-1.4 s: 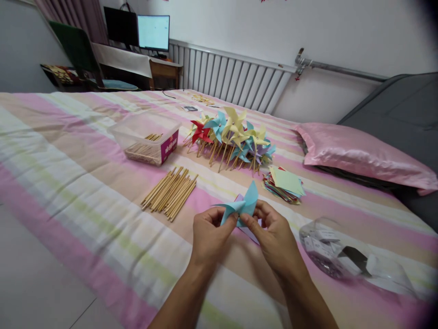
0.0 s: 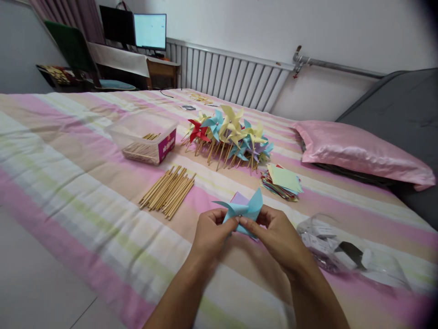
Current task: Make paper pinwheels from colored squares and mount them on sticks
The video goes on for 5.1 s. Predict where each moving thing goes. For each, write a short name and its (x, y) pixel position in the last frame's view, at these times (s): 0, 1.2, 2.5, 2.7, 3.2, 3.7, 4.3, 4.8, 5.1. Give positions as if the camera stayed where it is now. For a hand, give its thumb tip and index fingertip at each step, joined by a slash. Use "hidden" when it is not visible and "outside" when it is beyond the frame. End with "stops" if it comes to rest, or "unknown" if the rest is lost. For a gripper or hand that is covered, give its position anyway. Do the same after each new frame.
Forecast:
light blue paper pinwheel: (240, 213) (250, 213) (278, 218) (276, 225) (272, 225) (264, 225) (261, 225) (263, 225) (265, 227)
wooden stick: hidden hidden (243, 200) (249, 203) (250, 205) (246, 209) stops
left hand: (245, 218)/(240, 222) (176, 202)/(177, 204) (229, 207)/(232, 208) (232, 210)/(235, 211) (228, 207)/(233, 208) (223, 207)/(227, 212) stops
right hand: (239, 217)/(235, 213) (247, 214)/(244, 212) (275, 214)/(269, 216) (274, 218)/(273, 217) (273, 218)/(275, 218) (273, 221)/(267, 218) (271, 220)/(264, 218) (272, 220)/(265, 218) (273, 221)/(267, 220)

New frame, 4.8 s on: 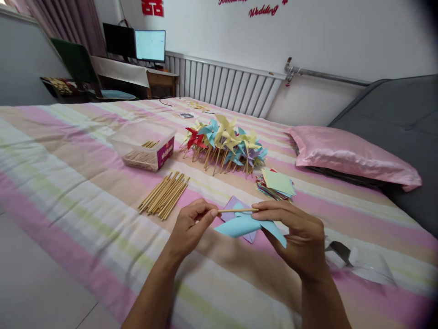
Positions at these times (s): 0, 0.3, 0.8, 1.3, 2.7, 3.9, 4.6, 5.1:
light blue paper pinwheel: (252, 225) (253, 226) (254, 226) (254, 227) (248, 187) (256, 190) (263, 196) (269, 198)
wooden stick: (237, 210) (237, 211) (237, 212) (238, 214) (241, 212) (244, 213) (250, 216) (252, 218)
left hand: (217, 210)/(221, 217) (217, 210)/(222, 217) (218, 211)/(223, 218) (219, 213)/(225, 221) (243, 216)/(245, 222) (244, 218)/(247, 225) (249, 222)/(251, 228) (252, 223)/(253, 232)
right hand: (260, 220)/(253, 218) (261, 221)/(255, 219) (259, 224)/(256, 220) (262, 223)/(257, 221) (258, 203)/(256, 210) (275, 195)/(275, 191) (281, 195)/(283, 184) (268, 198)/(266, 197)

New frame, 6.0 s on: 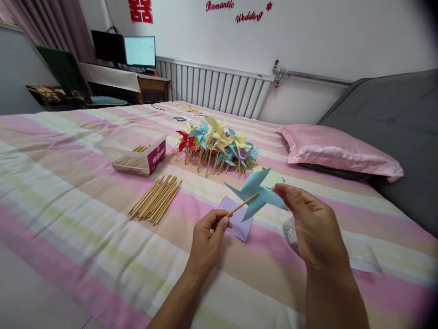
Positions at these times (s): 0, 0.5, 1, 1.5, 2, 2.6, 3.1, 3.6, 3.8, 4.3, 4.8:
light blue paper pinwheel: (256, 194) (256, 191) (250, 187) (253, 191) (251, 188) (249, 187) (257, 196) (264, 198) (267, 198) (237, 179) (240, 180)
wooden stick: (241, 206) (241, 204) (236, 200) (241, 203) (238, 202) (232, 204) (239, 218) (244, 223) (245, 224) (231, 209) (232, 209)
left hand: (229, 217)/(231, 217) (229, 217)/(231, 216) (227, 215)/(229, 214) (229, 217)/(232, 216) (228, 216)/(231, 216) (226, 213)/(231, 217) (236, 220)/(240, 231) (242, 228)/(248, 233) (243, 232)/(249, 236) (232, 221)/(237, 228) (233, 221)/(239, 224)
right hand: (286, 188)/(278, 186) (265, 195)/(266, 194) (251, 202)/(251, 199) (270, 196)/(271, 185) (261, 199)/(262, 201) (280, 196)/(277, 197) (260, 200)/(266, 191) (262, 200)/(262, 196) (265, 199)/(265, 196) (248, 203)/(248, 198) (234, 207)/(232, 219)

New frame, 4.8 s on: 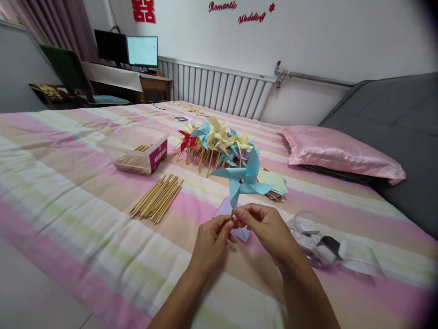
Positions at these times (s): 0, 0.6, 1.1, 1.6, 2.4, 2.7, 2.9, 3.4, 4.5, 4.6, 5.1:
light blue paper pinwheel: (242, 180) (241, 181) (239, 180) (238, 179) (229, 175) (229, 176) (229, 176) (231, 176) (232, 176) (235, 178) (237, 177)
wooden stick: (233, 209) (233, 210) (233, 205) (233, 204) (228, 202) (228, 202) (228, 202) (229, 202) stops
right hand: (236, 207)/(234, 219) (235, 208)/(237, 217) (252, 204)/(254, 209) (262, 197)/(264, 202) (231, 222)/(232, 221) (230, 223)/(230, 221) (230, 222)/(230, 220) (231, 222)/(230, 220) (232, 219)/(228, 216) (232, 218)/(228, 217) (227, 217)/(224, 221)

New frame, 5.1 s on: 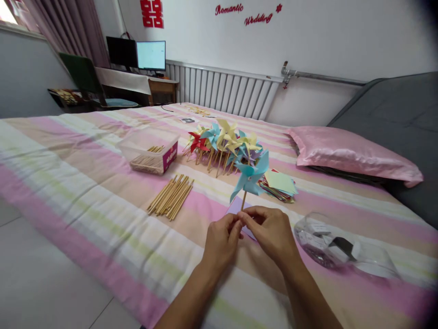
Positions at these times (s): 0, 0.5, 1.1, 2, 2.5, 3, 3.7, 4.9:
light blue paper pinwheel: (249, 176) (264, 165) (248, 150) (238, 154) stops
wooden stick: (244, 200) (254, 191) (245, 168) (235, 171) stops
left hand: (243, 221)/(247, 224) (226, 234)/(229, 236) (218, 238)/(219, 242) (218, 236)/(218, 241) (218, 235)/(218, 241) (222, 227)/(221, 234) (234, 223)/(235, 222) (237, 229)/(238, 220)
right hand: (241, 214)/(238, 217) (247, 194)/(249, 200) (240, 167)/(242, 170) (232, 169)/(236, 172) (233, 169)/(235, 171) (259, 214)/(259, 209) (246, 228)/(248, 219) (261, 216)/(256, 217)

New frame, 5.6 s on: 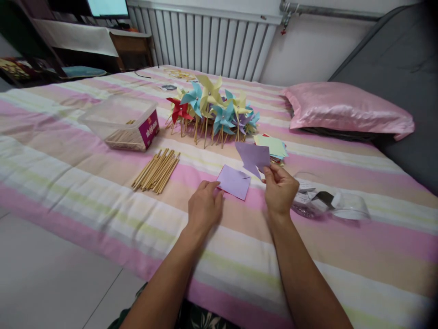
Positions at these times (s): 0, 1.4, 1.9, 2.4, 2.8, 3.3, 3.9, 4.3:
purple paper square: (253, 158) (219, 183) (218, 192) (220, 191) stops
left hand: (221, 192)/(220, 184) (214, 178)/(218, 174) (216, 184)/(217, 188) (219, 185)/(220, 190) (223, 186)/(223, 191) (225, 190)/(224, 193) stops
right hand: (267, 168)/(264, 161) (233, 195)/(225, 193) (227, 201)/(223, 202) (226, 195)/(230, 199) (226, 194)/(231, 199) stops

